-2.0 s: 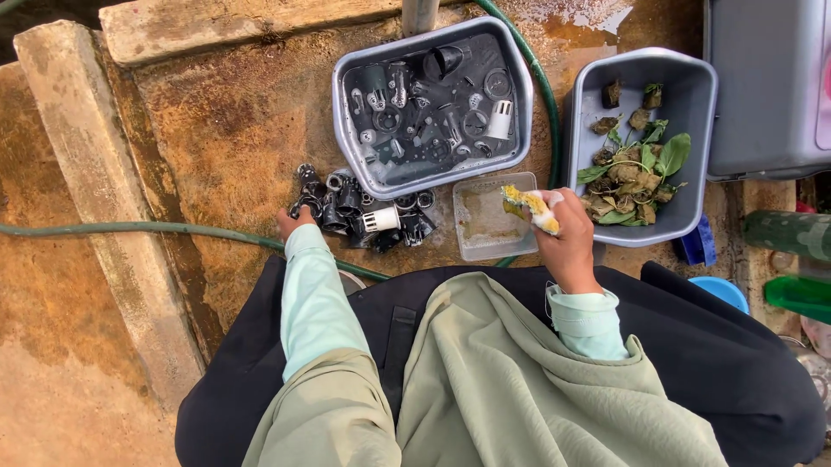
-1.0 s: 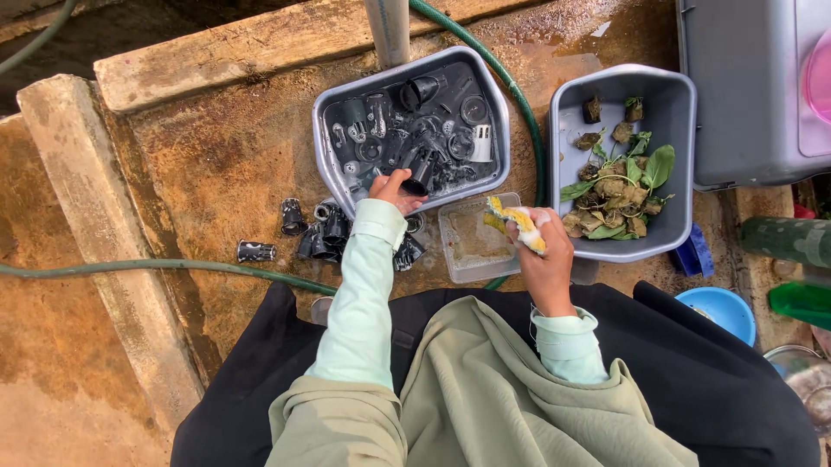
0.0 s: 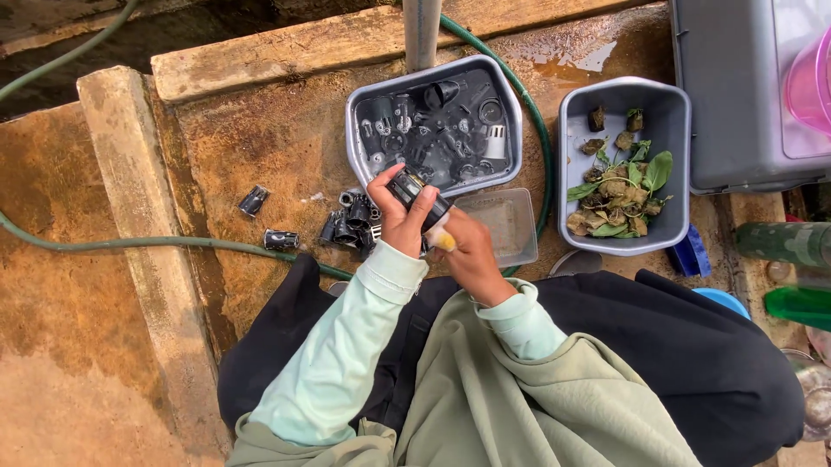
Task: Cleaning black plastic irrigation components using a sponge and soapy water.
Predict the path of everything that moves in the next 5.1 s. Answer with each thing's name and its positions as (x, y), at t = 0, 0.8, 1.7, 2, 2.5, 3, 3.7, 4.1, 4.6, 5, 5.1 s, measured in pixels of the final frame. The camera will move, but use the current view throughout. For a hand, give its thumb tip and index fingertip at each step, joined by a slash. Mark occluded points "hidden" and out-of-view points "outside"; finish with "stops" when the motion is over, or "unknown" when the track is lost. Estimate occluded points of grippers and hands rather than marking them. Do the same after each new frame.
yellow soapy sponge: (443, 239) (441, 235) (438, 203) (441, 198) (450, 222) (475, 181) (462, 203) (451, 227) (474, 192) (465, 212) (465, 211)
black plastic net cup: (418, 197) (429, 189) (421, 207) (426, 216) (427, 198) (441, 213) (436, 216) (440, 199) (438, 208) (439, 221) (436, 215)
left hand: (427, 190)/(399, 167) (431, 185)/(413, 170) (407, 182)/(423, 167) (413, 182)/(432, 168) (417, 182)/(425, 175) (427, 190)/(441, 190) (420, 186)/(428, 185) (426, 187)/(440, 184) (434, 190)/(439, 177) (426, 195)/(444, 182) (427, 193)/(443, 178)
right hand: (437, 237)/(428, 233) (446, 224)/(440, 213) (444, 218)/(434, 187) (447, 217)/(440, 184) (455, 232)/(446, 209) (482, 192)/(472, 164) (465, 211)/(458, 185) (451, 238)/(442, 215) (478, 205)/(469, 174) (470, 222)/(460, 197) (466, 222)/(458, 195)

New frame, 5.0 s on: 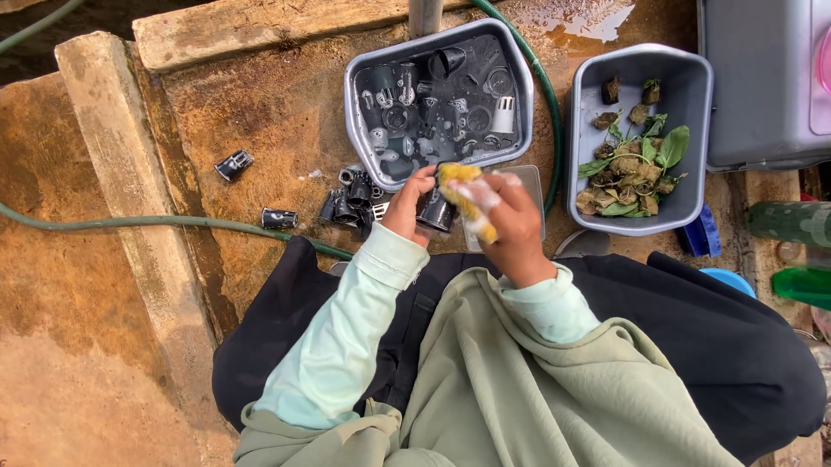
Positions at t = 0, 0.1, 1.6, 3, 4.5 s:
yellow soapy sponge: (466, 198) (466, 198) (524, 210) (524, 174) (452, 213)
black plastic net cup: (438, 206) (435, 199) (302, 218) hidden (287, 233)
black plastic net cup: hidden hidden hidden (395, 120) (419, 186)
left hand: (424, 179)/(442, 164) (425, 177)/(442, 160) (310, 215)/(302, 215) (386, 110)/(390, 114) (420, 168)/(398, 149)
right hand: (471, 209)/(462, 183) (467, 209)/(459, 181) (515, 211)/(520, 195) (515, 182)/(519, 161) (434, 219)/(426, 192)

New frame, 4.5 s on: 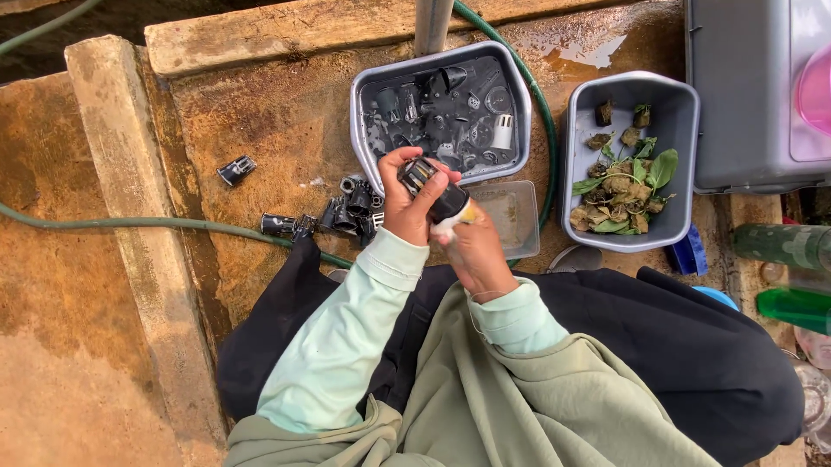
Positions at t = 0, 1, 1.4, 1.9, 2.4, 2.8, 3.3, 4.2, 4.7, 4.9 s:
yellow soapy sponge: (462, 217) (472, 234) (465, 244) (462, 233) (465, 228) (471, 228) (481, 216) (447, 206) (451, 197) (417, 217)
black plastic net cup: (432, 189) (445, 196) (449, 207) (435, 196) (445, 192) (455, 195) (416, 168) (431, 202) (417, 198) (414, 182)
left hand: (435, 173)/(413, 154) (445, 182)/(429, 160) (455, 200)/(441, 167) (434, 194)/(426, 157) (448, 188)/(434, 149) (449, 184)/(436, 157) (406, 158)/(408, 137) (409, 166)/(433, 168) (396, 170)/(410, 166) (386, 166)/(407, 161)
right hand: (444, 222)/(438, 195) (454, 228)/(459, 211) (456, 235)/(453, 213) (451, 237)/(446, 218) (453, 220)/(449, 207) (457, 218)/(457, 204) (489, 230)/(479, 197) (455, 214)/(450, 195) (452, 211)/(455, 190) (419, 228)/(423, 211)

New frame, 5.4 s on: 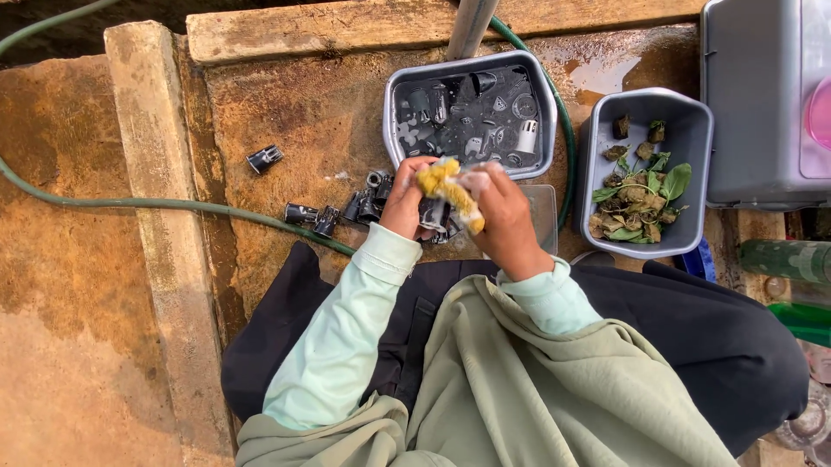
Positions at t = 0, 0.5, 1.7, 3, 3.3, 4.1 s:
yellow soapy sponge: (449, 192) (489, 149) (459, 197) (516, 173) (509, 201) (523, 215)
black plastic net cup: (434, 208) (436, 193) (440, 209) (458, 214) (482, 229) (320, 212)
left hand: (419, 164)/(438, 162) (417, 164)/(441, 169) (420, 169)/(444, 178) (441, 186)/(463, 194) (486, 222)/(485, 210) (331, 218)/(311, 209)
right hand: (461, 204)/(461, 179) (486, 154)/(499, 137) (464, 205)/(471, 187) (512, 181)/(518, 167) (515, 206)/(512, 186) (523, 219)/(529, 204)

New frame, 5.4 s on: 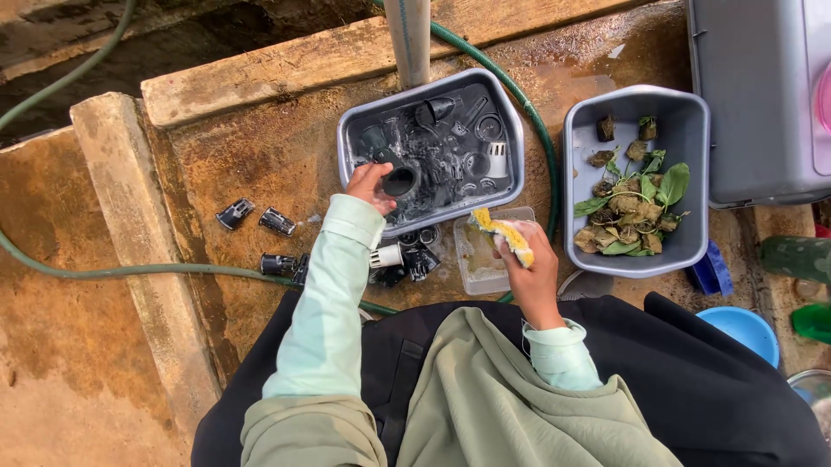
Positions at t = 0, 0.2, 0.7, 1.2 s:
yellow soapy sponge: (503, 235) (478, 239) (411, 298) (431, 271)
dark plastic cup: (397, 180) (384, 191) (377, 245) (388, 247)
left hand: (392, 166)/(388, 165) (364, 182)/(362, 179) (388, 258)/(357, 212) (390, 261)/(362, 215)
right hand: (499, 242)/(501, 223) (471, 248)/(474, 224) (411, 291)/(402, 279) (414, 279)/(405, 257)

